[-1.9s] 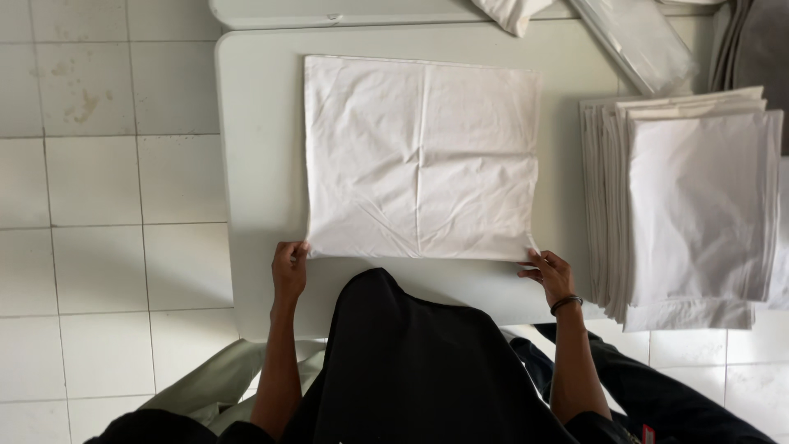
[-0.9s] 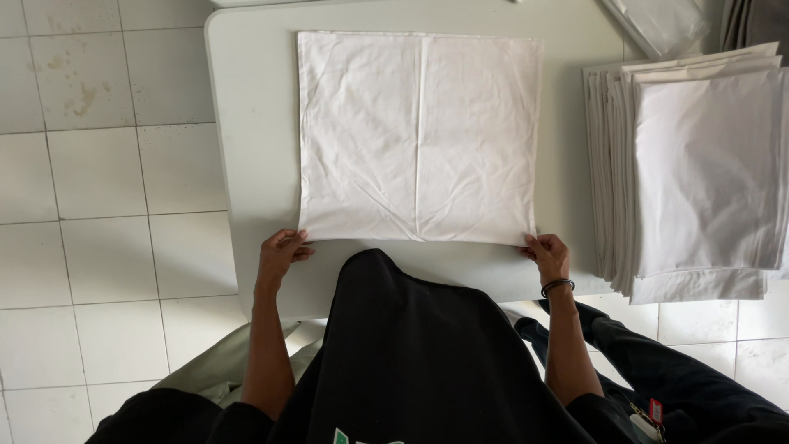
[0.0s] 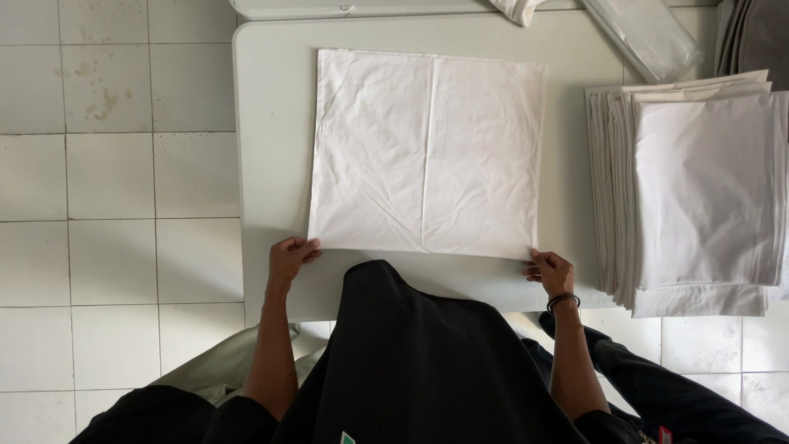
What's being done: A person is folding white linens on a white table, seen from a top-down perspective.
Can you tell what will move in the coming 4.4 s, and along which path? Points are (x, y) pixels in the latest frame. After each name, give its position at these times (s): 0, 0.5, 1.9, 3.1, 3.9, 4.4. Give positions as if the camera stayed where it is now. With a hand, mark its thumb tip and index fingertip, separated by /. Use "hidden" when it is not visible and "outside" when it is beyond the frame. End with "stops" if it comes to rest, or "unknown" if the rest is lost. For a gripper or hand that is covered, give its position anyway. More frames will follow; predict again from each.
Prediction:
left hand: (320, 241)/(315, 247) (326, 250)/(314, 256) (365, 244)/(355, 217) (324, 73)/(319, 70) (380, 98)/(375, 76) (375, 108)/(363, 81)
right hand: (530, 249)/(530, 260) (526, 256)/(544, 257) (479, 248)/(487, 223) (535, 85)/(544, 85) (492, 99)/(502, 73) (497, 106)/(508, 83)

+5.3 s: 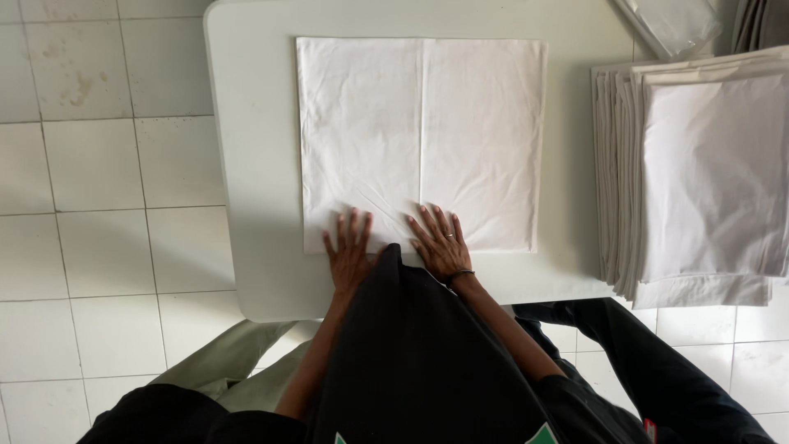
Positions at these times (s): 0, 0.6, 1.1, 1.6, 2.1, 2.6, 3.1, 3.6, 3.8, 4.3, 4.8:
white cloth napkin: (422, 146) (423, 148) (422, 151) (443, 139) (463, 146) (470, 146) (481, 141) (481, 137) (482, 135) (476, 141) (380, 164)
left hand: (389, 244)/(370, 213) (325, 239)/(299, 238) (312, 236)/(302, 229) (370, 205)/(385, 161) (416, 87)/(423, 78) (458, 48)/(461, 33) (525, 41)/(521, 36) (532, 40)/(530, 33) (532, 46)/(533, 32) (430, 59)/(415, 54) (277, 146)/(264, 155)
right hand: (410, 242)/(406, 215) (505, 245)/(520, 224) (464, 243)/(486, 214) (377, 204)/(386, 207) (483, 228)/(470, 232) (510, 220)/(501, 228) (524, 234)/(516, 243) (532, 233)/(524, 244) (529, 235)/(523, 250) (504, 253)/(501, 257) (441, 257)/(436, 254)

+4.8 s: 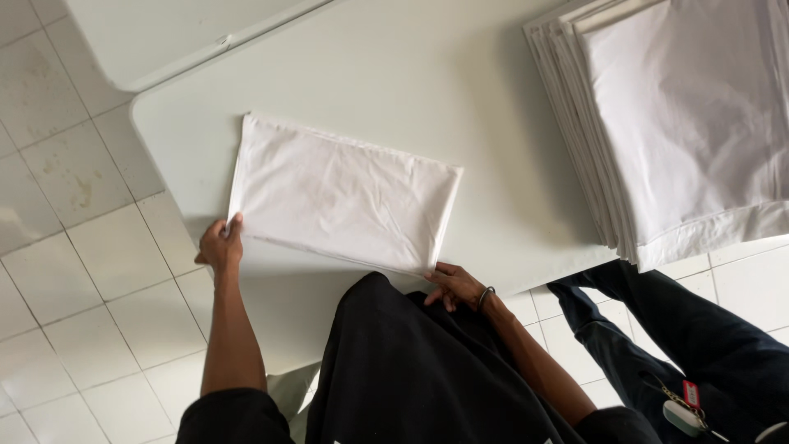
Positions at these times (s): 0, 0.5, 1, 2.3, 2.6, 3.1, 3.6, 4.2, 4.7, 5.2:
white cloth napkin: (343, 194) (360, 204) (374, 204) (386, 220) (389, 224) (378, 221) (378, 217) (358, 213) (379, 224) (375, 230)
left hand: (242, 208)/(235, 219) (292, 294)/(283, 295) (300, 305)/(301, 307) (258, 226)/(255, 228) (258, 223)/(255, 225) (299, 242)/(271, 232) (315, 296)/(288, 280) (309, 291)/(297, 300) (315, 301)/(303, 311) (296, 278)/(297, 293)
right hand: (426, 271)/(425, 265) (456, 240)/(461, 237) (470, 226)/(482, 237) (433, 140)/(448, 143) (436, 136)/(447, 140) (402, 199)/(405, 173) (428, 235)/(429, 205) (441, 204)/(465, 200) (474, 221)/(486, 223) (473, 218)/(479, 224)

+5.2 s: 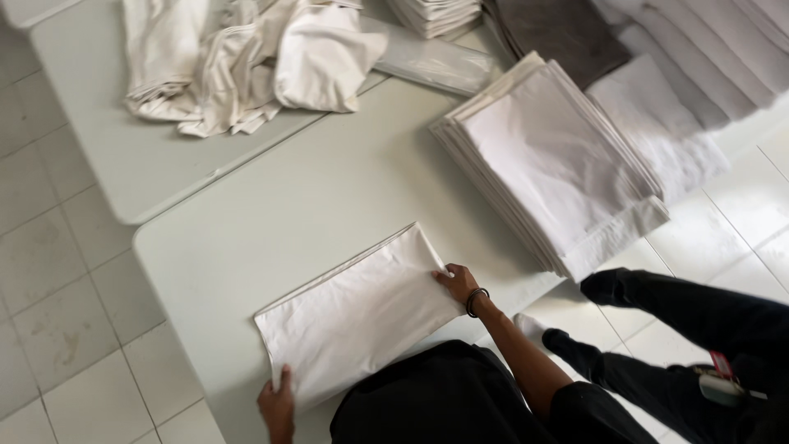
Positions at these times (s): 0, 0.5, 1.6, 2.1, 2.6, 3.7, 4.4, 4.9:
white cloth napkin: (360, 314) (473, 232) (562, 179) (570, 172) (575, 152) stops
white cloth napkin: (166, 39) (166, 39) (166, 39) (166, 39) (166, 39) (180, 73) (179, 77) (130, 107)
left hand: (286, 360)/(288, 379) (372, 143)/(370, 143) (557, 197)/(563, 169) (525, 325)/(539, 298) (347, 328)/(320, 295) (162, 105)/(145, 109) (147, 92)/(137, 92) unknown
right hand: (433, 269)/(442, 276) (611, 249)/(609, 242) (640, 215)/(640, 217) (655, 216)/(651, 218) (536, 281)/(527, 281) (393, 249)/(398, 255) (382, 239)/(387, 245) (379, 229)/(385, 236)

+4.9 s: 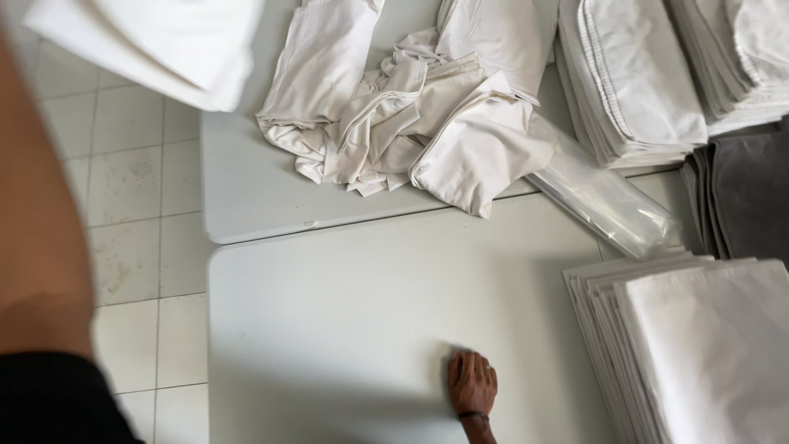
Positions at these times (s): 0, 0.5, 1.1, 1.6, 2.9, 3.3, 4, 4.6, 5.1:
white cloth napkin: (258, 130) (100, 252) (324, 361) (396, 356) (405, 380) (405, 380) (404, 382) (400, 372) (387, 397)
right hand: (457, 354)/(461, 365) (460, 368)/(455, 363) outside/(468, 443) outside/(600, 443) outside/(448, 408) outside/(435, 443) outside outside outside

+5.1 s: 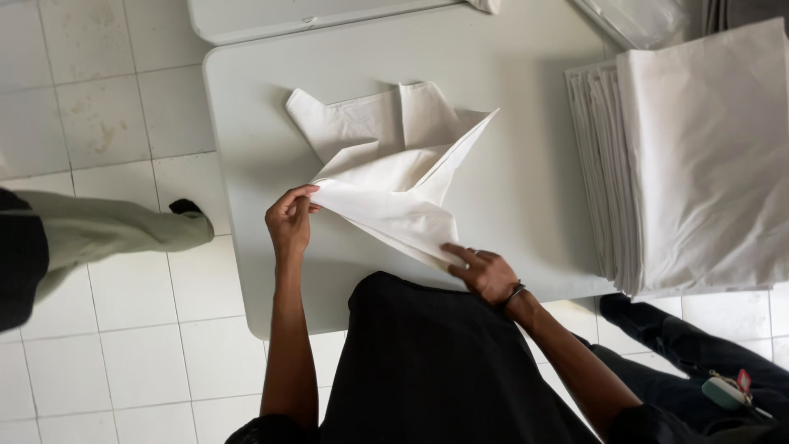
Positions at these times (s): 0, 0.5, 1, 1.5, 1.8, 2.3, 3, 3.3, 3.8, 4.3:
white cloth napkin: (394, 170) (394, 173) (389, 187) (395, 181) (388, 181) (374, 183) (378, 208) (378, 210) (393, 190) (401, 199)
left hand: (305, 196)/(315, 187) (356, 217)/(360, 214) (419, 270)/(421, 278) (460, 220)/(458, 206) (503, 173)/(482, 154) (382, 105)/(381, 109) (276, 180)/(270, 182) (277, 182)/(272, 187) (252, 139)/(240, 139) (294, 177)/(294, 181)
right hand: (454, 269)/(454, 270) (484, 260)/(485, 261) (424, 270)/(425, 266) (412, 292)/(399, 284) (412, 305)/(404, 290) (434, 288)/(417, 279) (433, 296)/(416, 288) (428, 295)/(424, 289) (519, 205)/(514, 200) (514, 231)/(508, 224)

